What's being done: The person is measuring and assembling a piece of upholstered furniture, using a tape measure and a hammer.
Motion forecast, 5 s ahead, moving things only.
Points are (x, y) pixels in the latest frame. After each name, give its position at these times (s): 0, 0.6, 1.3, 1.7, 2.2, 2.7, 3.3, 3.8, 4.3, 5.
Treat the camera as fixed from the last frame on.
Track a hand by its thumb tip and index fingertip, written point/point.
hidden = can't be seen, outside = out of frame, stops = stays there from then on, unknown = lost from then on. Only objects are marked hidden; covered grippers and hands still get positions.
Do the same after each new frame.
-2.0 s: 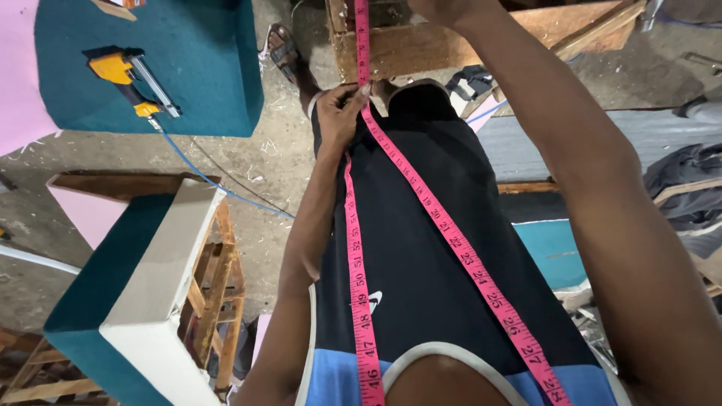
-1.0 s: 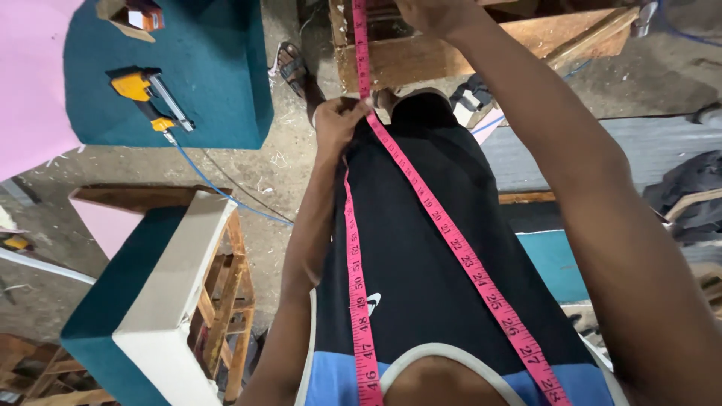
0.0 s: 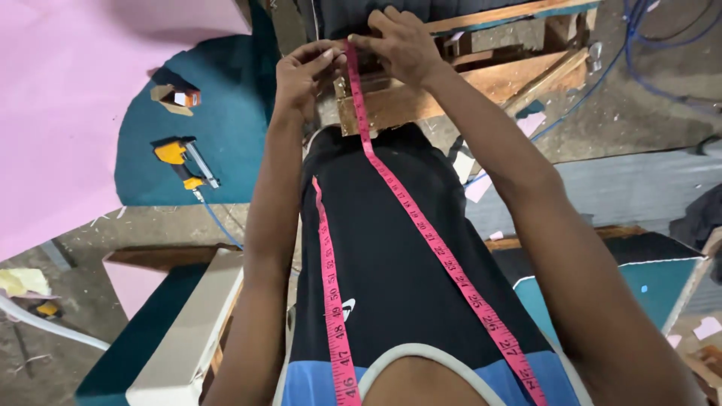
pink tape measure: (384, 171) (384, 164) (393, 168) (394, 167) (394, 166) (397, 167) (399, 182) stops
left hand: (329, 52)/(332, 45) (332, 58)/(341, 53) (352, 116)/(344, 108) (338, 66)/(345, 57) (341, 65)/(345, 66) (342, 42)/(340, 38) (344, 48)/(340, 43) (352, 53)/(348, 45) (357, 52)/(353, 46) (350, 51)/(343, 49)
right hand: (380, 51)/(351, 39) (379, 55)/(348, 41) (369, 50)/(351, 44) (374, 52)/(350, 45) (375, 56)/(350, 43) (380, 60)/(353, 42) (376, 50)/(357, 43) (381, 53)/(361, 42) (384, 56)/(366, 44) (523, 101)/(524, 104)

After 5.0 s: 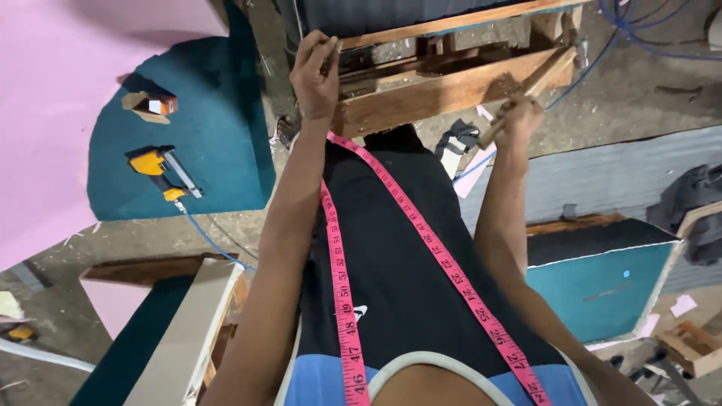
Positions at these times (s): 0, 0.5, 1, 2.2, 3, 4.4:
wooden-handled hammer: (537, 83) (374, 76) (365, 82) (379, 46) (380, 17) (367, 57)
left hand: (336, 45)/(329, 43) (333, 51)/(327, 46) (334, 52)/(327, 49) (336, 51)/(329, 47) (323, 57)/(319, 42) (330, 41)/(287, 13)
right hand: (514, 93)/(515, 96) (393, 114)/(401, 112) (384, 108)/(400, 108) (382, 76)/(398, 62) (373, 31)/(392, 30) (387, 83)/(391, 81)

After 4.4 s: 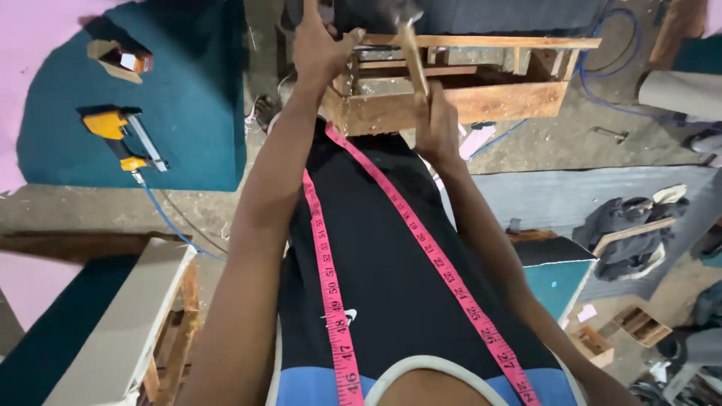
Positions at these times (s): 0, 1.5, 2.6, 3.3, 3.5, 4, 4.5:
wooden-handled hammer: (414, 63) (403, 77) (421, 95) (583, 38) (582, 31) (530, 40) (521, 50)
pink tape measure: (386, 186) (386, 186) (386, 186) (386, 186) (386, 186) (386, 186) (450, 198)
wooden furniture frame with black upholstery: (451, 32) (451, 32) (451, 32) (458, 26) (462, 26) (474, 32) (473, 32)
left hand: (359, 35)/outside (343, 34)/(331, 20) (315, 67)/(321, 75) (327, 95)/(334, 91) (345, 99)/(350, 82) (378, 106)/(380, 121) (410, 152)/(397, 159)
right hand: (419, 91)/(419, 89) (412, 103)/(416, 101) (423, 120)/(424, 129) (557, 77)/(570, 75) (562, 65)/(580, 59) (487, 100)/(489, 102) (417, 171)/(419, 169)

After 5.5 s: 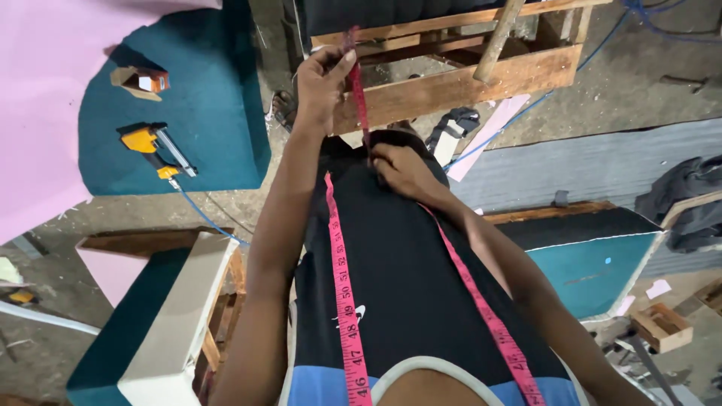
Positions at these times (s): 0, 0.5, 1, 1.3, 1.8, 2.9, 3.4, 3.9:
pink tape measure: (420, 205) (400, 177) (399, 170) (393, 169) (392, 165) (386, 210) stops
left hand: (353, 58)/(353, 54) (356, 80)/(367, 85) (323, 71)/(325, 80) (333, 43)/(319, 43) (341, 36)/(314, 42) unknown
right hand: (378, 158)/(372, 159) (382, 97)/(360, 105) (349, 69)/(342, 68) (345, 52)/(337, 61) (345, 47)/(339, 65) (366, 145)/(362, 151) (362, 140)/(358, 149) (364, 138)/(360, 149)

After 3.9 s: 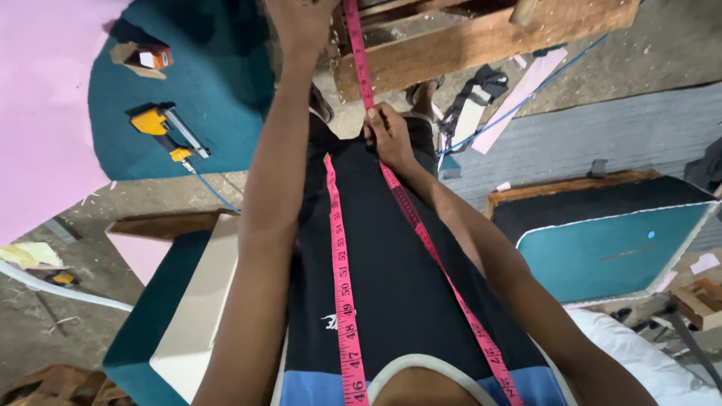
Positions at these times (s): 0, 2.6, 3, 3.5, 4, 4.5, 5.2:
wooden-handled hammer: (525, 10) (525, 10) (525, 10) (525, 10) outside outside outside
pink tape measure: (395, 186) (412, 181) (462, 174) (552, 138) (629, 113) stops
right hand: (371, 108)/(368, 120) (384, 109)/(380, 116) (430, 128)/(432, 126) outside outside outside outside

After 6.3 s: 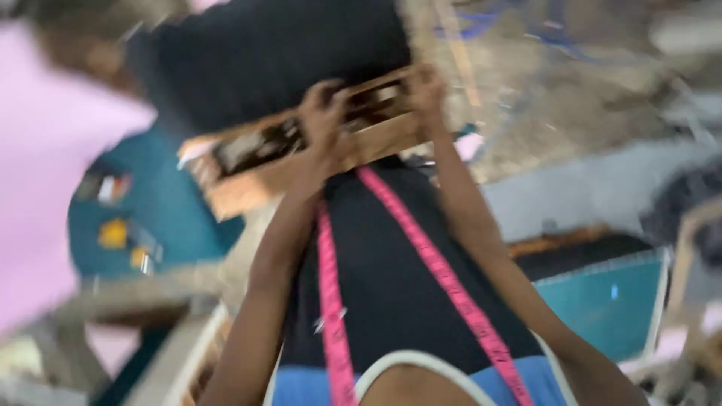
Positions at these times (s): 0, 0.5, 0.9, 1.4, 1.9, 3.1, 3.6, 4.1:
wooden-handled hammer: (422, 45) (433, 50) (430, 43) (428, 39) (421, 55) (423, 50) (422, 53) (439, 61)
left hand: (341, 88)/(336, 82) (341, 87)/(335, 80) (345, 89)/(337, 81) (371, 77)/(365, 64) (393, 65)/(388, 58) (403, 65)/(399, 59) (403, 64)/(400, 60) (401, 70)/(404, 64)
right hand: (407, 78)/(409, 65) (415, 64)/(420, 68) (401, 71)/(409, 70) (398, 67)/(408, 68) (397, 67)/(406, 68) (398, 69)/(405, 70) (397, 71)/(405, 70) (418, 86)/(421, 89)

